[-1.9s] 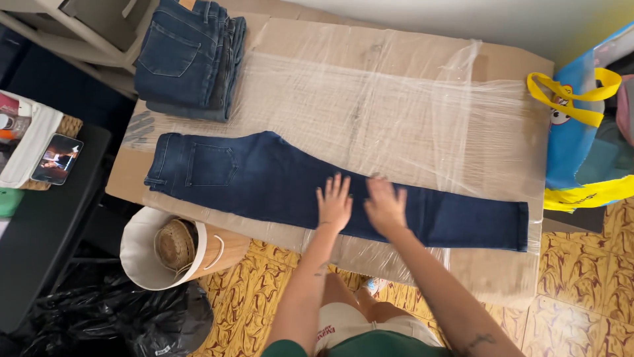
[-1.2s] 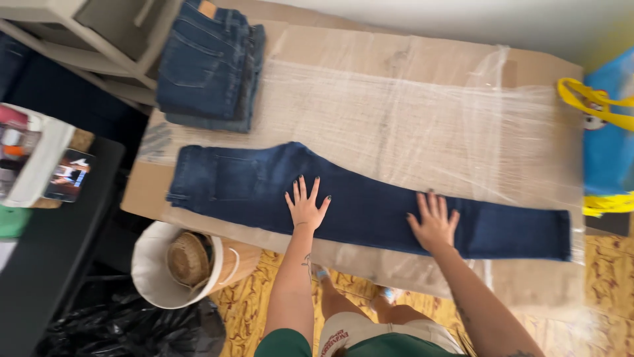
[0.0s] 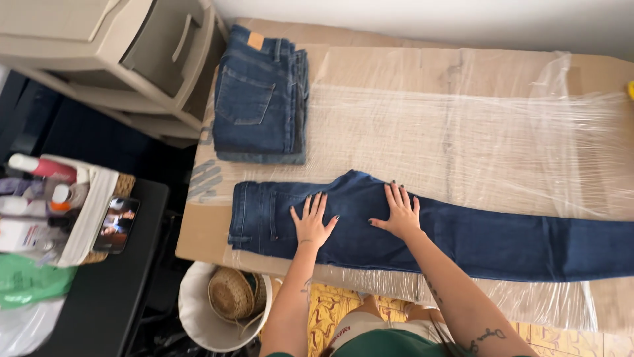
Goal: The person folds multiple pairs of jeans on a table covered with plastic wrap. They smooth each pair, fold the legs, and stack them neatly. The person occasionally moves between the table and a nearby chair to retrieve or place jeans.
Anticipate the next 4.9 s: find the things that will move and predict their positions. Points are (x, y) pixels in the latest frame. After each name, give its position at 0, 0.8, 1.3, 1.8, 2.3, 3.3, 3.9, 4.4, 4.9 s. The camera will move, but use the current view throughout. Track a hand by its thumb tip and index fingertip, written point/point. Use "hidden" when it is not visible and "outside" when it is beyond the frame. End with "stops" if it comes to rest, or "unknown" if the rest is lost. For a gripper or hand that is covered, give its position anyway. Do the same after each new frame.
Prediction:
dark blue jeans with black waist patch: (416, 234) (408, 234) (410, 244) (412, 244) (418, 245) (413, 248) (360, 238) (370, 229) (364, 228)
left hand: (338, 217)/(324, 194) (354, 192)/(360, 185) (356, 229)/(364, 216) (387, 227)/(392, 214) (425, 238)/(428, 216) (411, 232)/(406, 211) (349, 218)/(355, 204) (352, 213)/(355, 206) (399, 228)/(404, 208)
right hand: (368, 223)/(387, 183) (404, 216)/(410, 184) (431, 227)/(424, 210) (506, 226)/(507, 220) (586, 232)/(622, 220) (580, 245)/(563, 223) (369, 228)/(378, 215) (388, 233)/(392, 216) (461, 238)/(465, 216)

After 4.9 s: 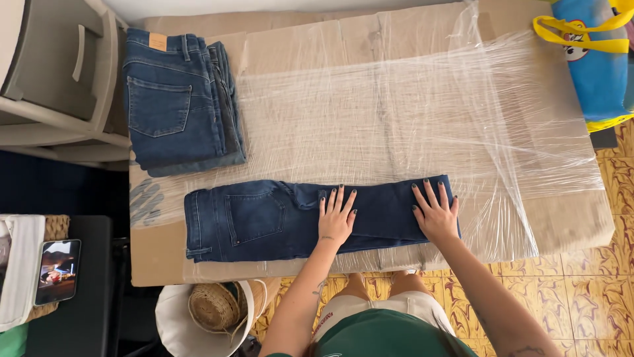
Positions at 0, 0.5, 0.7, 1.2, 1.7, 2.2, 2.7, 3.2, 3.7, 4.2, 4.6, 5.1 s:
dark blue jeans with black waist patch: (319, 218) (319, 218) (318, 220) (325, 212) (330, 211) (321, 206) (318, 206) (309, 202) (318, 180) (314, 196) (307, 198) (312, 201)
left hand: (354, 210)/(354, 190) (349, 212)/(348, 192) (344, 220)/(341, 200) (346, 228)/(333, 211) (331, 237)/(324, 224) (319, 225)/(315, 208) (317, 224)/(312, 197) (321, 218)/(325, 190) (311, 177)/(318, 159) (288, 170)/(291, 151) (254, 197)/(242, 179) (207, 255)/(186, 263)
right hand: (413, 207)/(413, 185) (422, 205)/(437, 179) (447, 208)/(454, 197) (441, 159)/(441, 154) (414, 181)/(412, 159) (348, 214)/(337, 194) (345, 215)/(334, 187) (336, 212)/(333, 186) (476, 110)/(472, 106) (338, 212)/(326, 191) (318, 183)/(312, 170) (283, 178)/(274, 170)

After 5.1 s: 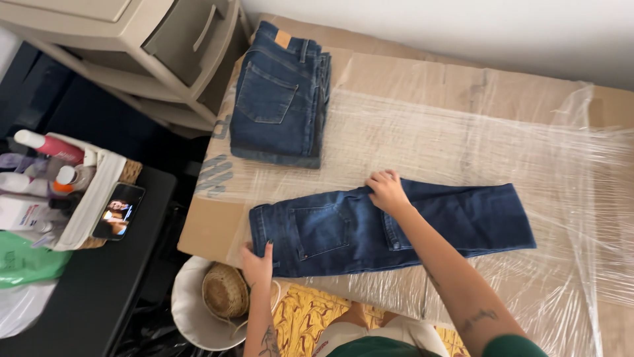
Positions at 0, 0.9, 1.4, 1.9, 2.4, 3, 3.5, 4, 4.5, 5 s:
dark blue jeans with black waist patch: (386, 226) (441, 238) (474, 253) (477, 250) (470, 234) (479, 232) (477, 237) (472, 242) (460, 243) (460, 228)
left hand: (271, 242)/(248, 241) (428, 239)/(398, 199) (541, 242)/(536, 207) (423, 248)/(415, 229) (412, 251)/(405, 242) (409, 255)/(405, 247) (409, 261)/(404, 253) (406, 260)/(402, 248) (402, 243)/(399, 240) (457, 280)/(441, 254)
right hand: (371, 195)/(366, 184) (398, 234)/(390, 226) (475, 280)/(461, 264) (512, 270)/(511, 260) (524, 239)/(526, 242) (431, 232)/(429, 233) (418, 238)/(420, 236) (492, 246)/(505, 231) (507, 238)/(520, 236) (520, 228)/(535, 212)

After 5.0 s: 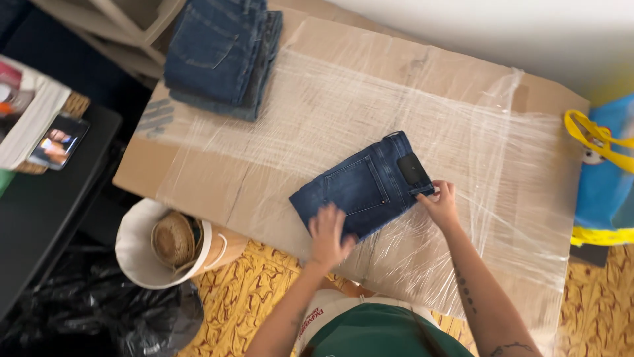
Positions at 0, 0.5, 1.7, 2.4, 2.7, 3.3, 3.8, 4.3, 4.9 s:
dark blue jeans with black waist patch: (363, 188) (368, 191) (343, 214) (239, 76) (204, 36) (205, 41) (217, 57) (294, 110) (283, 142)
left hand: (349, 233)/(337, 208) (355, 250)/(351, 224) (301, 205)/(313, 204) (177, 82)/(192, 62) (156, 43)/(165, 27) (170, 65)/(150, 25) (154, 62)/(153, 29) (173, 61)/(160, 40) (247, 110)/(282, 122)
right hand: (418, 195)/(432, 181) (424, 188)/(432, 173) (371, 211)/(361, 209) (288, 73)/(282, 71) (240, 33)/(234, 35) (245, 43)/(245, 46) (263, 66)/(260, 66) (311, 116)/(307, 106) (262, 186)/(266, 150)

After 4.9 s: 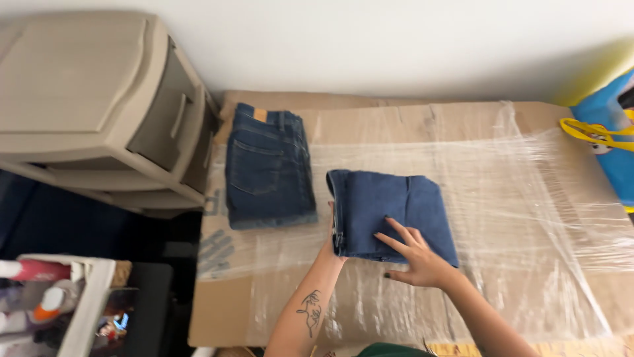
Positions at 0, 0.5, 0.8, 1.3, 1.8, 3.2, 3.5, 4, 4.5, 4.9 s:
dark blue jeans with black waist patch: (390, 216) (404, 240) (442, 242) (418, 254) (423, 254) (408, 246) (411, 250) (407, 246) (453, 229) (463, 237)
left hand: (342, 198)/(378, 197) (347, 239)/(365, 233) (318, 266)/(313, 255) (417, 261)/(403, 245) (422, 250)/(413, 240) (404, 242)/(409, 233) (398, 259)/(394, 242) (313, 273)/(306, 277) (432, 242)/(413, 234) (535, 256)/(530, 245)
right hand: (391, 268)/(379, 230) (439, 241)/(426, 222) (575, 228)/(557, 207) (515, 268)/(516, 253) (518, 264)/(514, 252) (444, 259)/(445, 231) (411, 257)/(410, 233) (409, 257)/(408, 233) (415, 256)/(412, 232) (454, 268)/(454, 243)

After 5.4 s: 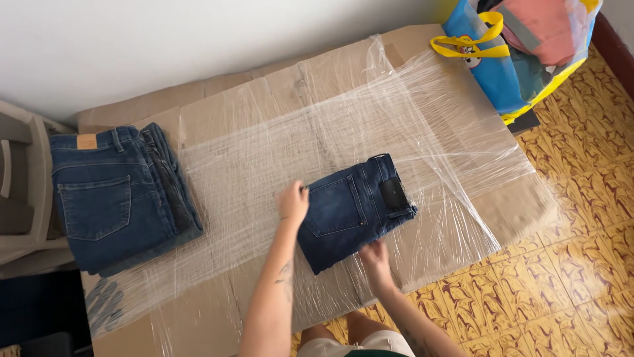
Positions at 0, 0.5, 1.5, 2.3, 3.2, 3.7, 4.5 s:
dark blue jeans with black waist patch: (355, 211) (360, 214) (350, 224) (120, 197) (126, 206) stops
left hand: (310, 189)/(305, 183) (302, 226)/(300, 225) (306, 249)/(320, 248) (52, 252)/(63, 233) (116, 239)/(75, 232) (121, 238)/(79, 231) (198, 273)/(194, 243)
right hand: (363, 247)/(371, 231) (401, 198)/(403, 200) (378, 200)/(368, 203) (136, 169)/(133, 175) (49, 193)/(38, 171) (51, 182)/(37, 156) (303, 298)/(310, 276)

